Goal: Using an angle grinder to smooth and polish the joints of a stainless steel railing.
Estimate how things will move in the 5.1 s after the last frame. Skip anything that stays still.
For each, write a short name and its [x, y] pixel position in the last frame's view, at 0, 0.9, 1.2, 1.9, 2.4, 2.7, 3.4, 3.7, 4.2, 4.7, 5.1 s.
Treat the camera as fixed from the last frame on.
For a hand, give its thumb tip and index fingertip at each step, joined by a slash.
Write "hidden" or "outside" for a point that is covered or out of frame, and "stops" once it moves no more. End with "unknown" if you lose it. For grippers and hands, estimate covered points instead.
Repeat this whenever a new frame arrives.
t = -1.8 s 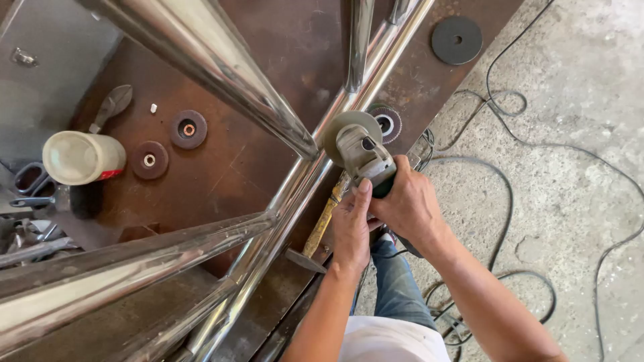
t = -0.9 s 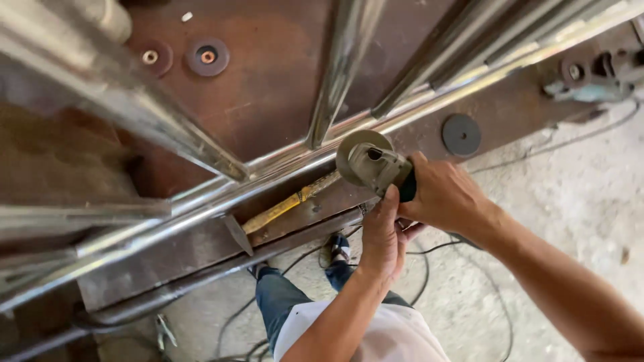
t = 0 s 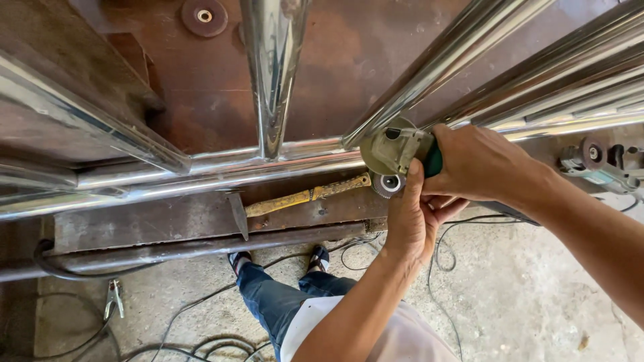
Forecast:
green angle grinder with sanding disc: [423, 154] [397, 198] [398, 200] [403, 193] [412, 189] [404, 196] [411, 193] [391, 206] [366, 213] [377, 219] [386, 216]
left hand: [417, 170]/[440, 170] [400, 209]/[406, 216] [402, 210]/[404, 214] [404, 205]/[413, 203] [410, 197]/[421, 203] [401, 205]/[414, 211] [409, 200]/[422, 210] [391, 217]/[400, 231] [367, 228]/[354, 237] [386, 231]/[367, 254] [395, 227]/[381, 250]
right hand: [416, 189]/[437, 162] [394, 229]/[406, 188] [395, 229]/[403, 190] [405, 225]/[415, 188] [412, 222]/[428, 191] [403, 228]/[418, 197] [405, 225]/[423, 195] [388, 238]/[399, 198] [352, 239]/[366, 204] [364, 246]/[375, 220] [372, 241]/[383, 217]

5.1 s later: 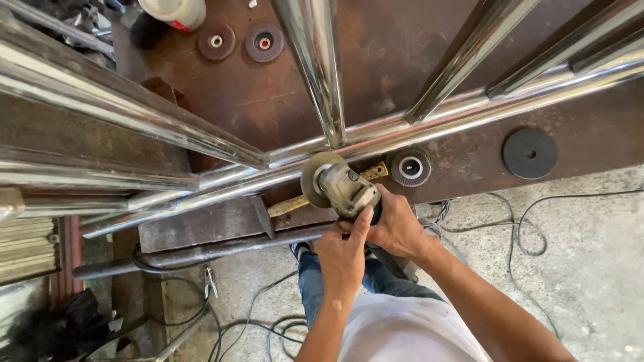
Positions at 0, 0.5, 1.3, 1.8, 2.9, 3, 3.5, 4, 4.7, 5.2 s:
green angle grinder with sanding disc: [364, 202] [357, 198] [344, 194] [342, 195] [345, 193] [348, 198] [357, 211] [338, 228] [327, 225] [326, 223]
left hand: [367, 213]/[363, 236] [359, 212]/[361, 221] [338, 204]/[343, 201] [334, 206]/[341, 203] [340, 203]/[341, 202] [342, 206]/[345, 204] [363, 221]/[358, 220] [334, 222]/[340, 210] [319, 218]/[330, 212] [318, 216]/[328, 204]
right hand: [345, 227]/[364, 202] [344, 227]/[361, 194] [345, 222]/[348, 189] [341, 223]/[349, 189] [339, 225]/[349, 189] [344, 231]/[352, 192] [364, 246]/[377, 206] [348, 271]/[355, 214] [335, 267]/[346, 211] [336, 267]/[346, 208]

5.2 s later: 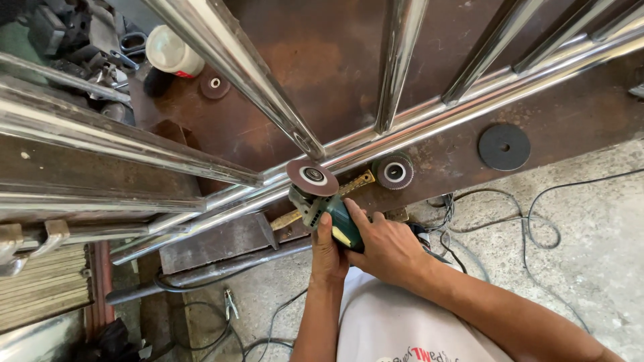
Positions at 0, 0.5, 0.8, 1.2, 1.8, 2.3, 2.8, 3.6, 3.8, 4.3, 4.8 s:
green angle grinder with sanding disc: [335, 215] [339, 215] [341, 215] [340, 213] [358, 215] [352, 200] [352, 201] [356, 198] [356, 198] [355, 197] [355, 192]
left hand: [327, 208]/[336, 198] [332, 209]/[338, 198] [330, 210]/[341, 201] [332, 209]/[345, 201] [375, 212]/[360, 215] [353, 203]/[354, 217] [355, 201]/[357, 216] [363, 198]/[361, 210] [361, 196]/[359, 209] stops
right hand: [348, 254]/[352, 200] [352, 252]/[354, 200] [355, 252]/[355, 201] [361, 249]/[353, 197] [383, 248]/[379, 209] [358, 222]/[372, 204] [359, 223]/[373, 207] [362, 221]/[379, 208] [361, 221]/[377, 209] [362, 218]/[378, 205] [365, 212]/[379, 202]

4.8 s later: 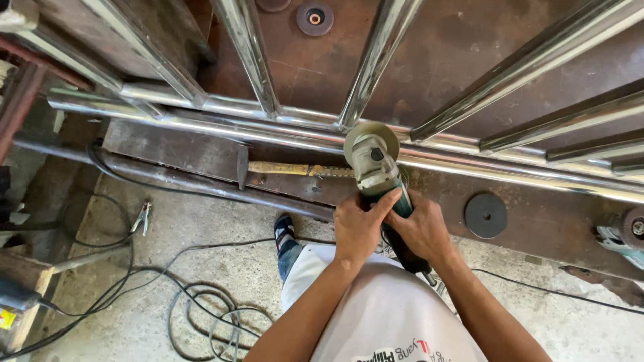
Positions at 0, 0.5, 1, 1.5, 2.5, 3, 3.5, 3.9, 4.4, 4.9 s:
green angle grinder with sanding disc: [385, 189] [387, 189] [384, 190] [376, 233] [330, 214] [326, 213] [319, 212] [321, 215] [327, 210] [369, 242]
left hand: [398, 193]/[382, 204] [389, 192]/[382, 207] [392, 190]/[378, 197] [385, 242]/[363, 244] [332, 232]/[319, 216] [326, 235]/[310, 215] [316, 237]/[304, 214] [317, 236]/[303, 215] [315, 225]/[305, 208] [362, 258]/[347, 242]
right hand: [380, 212]/[393, 211] [378, 212]/[393, 210] [377, 211]/[392, 210] [367, 260]/[386, 230] [360, 194]/[322, 196] [357, 196]/[317, 197] [355, 208]/[309, 198] [360, 214]/[311, 199] [361, 221]/[327, 192] [407, 246]/[368, 223]

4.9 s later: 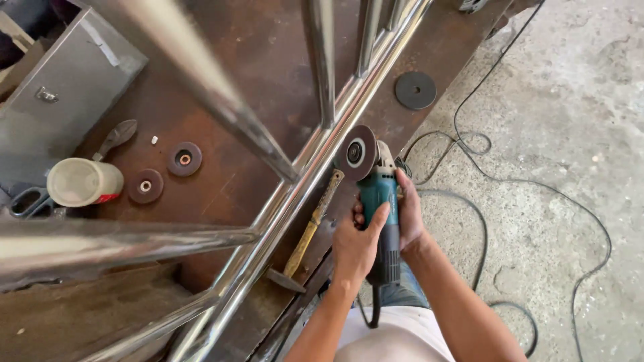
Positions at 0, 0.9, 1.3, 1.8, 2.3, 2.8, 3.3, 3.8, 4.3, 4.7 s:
green angle grinder with sanding disc: [378, 197] [390, 159] [374, 172] [362, 184] [364, 187] [367, 186] [365, 189] [380, 185] [373, 184] [360, 188]
left hand: [390, 210]/[369, 213] [406, 161]/[395, 187] [386, 181]/[373, 200] [373, 195]/[352, 214] [371, 197]/[350, 215] [374, 197]/[350, 203] [372, 197]/[347, 209] [382, 196]/[349, 193] [372, 197]/[366, 205] [356, 193]/[355, 194]
right hand: [396, 167]/[361, 190] [381, 120]/[369, 154] [376, 135]/[357, 171] [379, 147]/[343, 172] [388, 158]/[350, 176] [398, 164]/[349, 173] [390, 174]/[344, 179] [412, 164]/[363, 171] [354, 206]/[371, 184] [353, 217]/[361, 183]

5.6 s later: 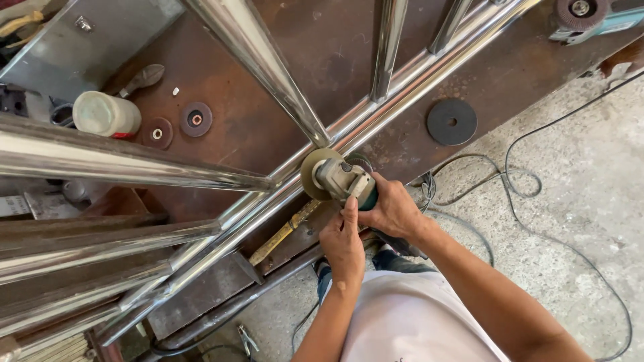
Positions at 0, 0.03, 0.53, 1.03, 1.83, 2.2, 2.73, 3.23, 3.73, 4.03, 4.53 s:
green angle grinder with sanding disc: [363, 190] [364, 190] [373, 188] [376, 187] [380, 182] [374, 179] [364, 172] [355, 154] [360, 150] [356, 151] [357, 164]
left hand: [351, 202]/[353, 203] [350, 202]/[352, 203] [362, 202]/[363, 206] [365, 201]/[368, 205] [367, 198]/[375, 201] [357, 193]/[370, 189] [345, 186]/[370, 192] [331, 172]/[370, 167] [335, 169]/[378, 165] [332, 169]/[376, 165] [332, 183]/[371, 179]
right hand: [344, 214]/[366, 190] [344, 214]/[365, 190] [351, 213]/[371, 188] [358, 212]/[377, 185] [361, 209]/[382, 181] [361, 206]/[384, 174] [355, 201]/[382, 169] [342, 189]/[375, 155] [343, 187]/[378, 148] [340, 186]/[373, 150] [345, 196]/[377, 163]

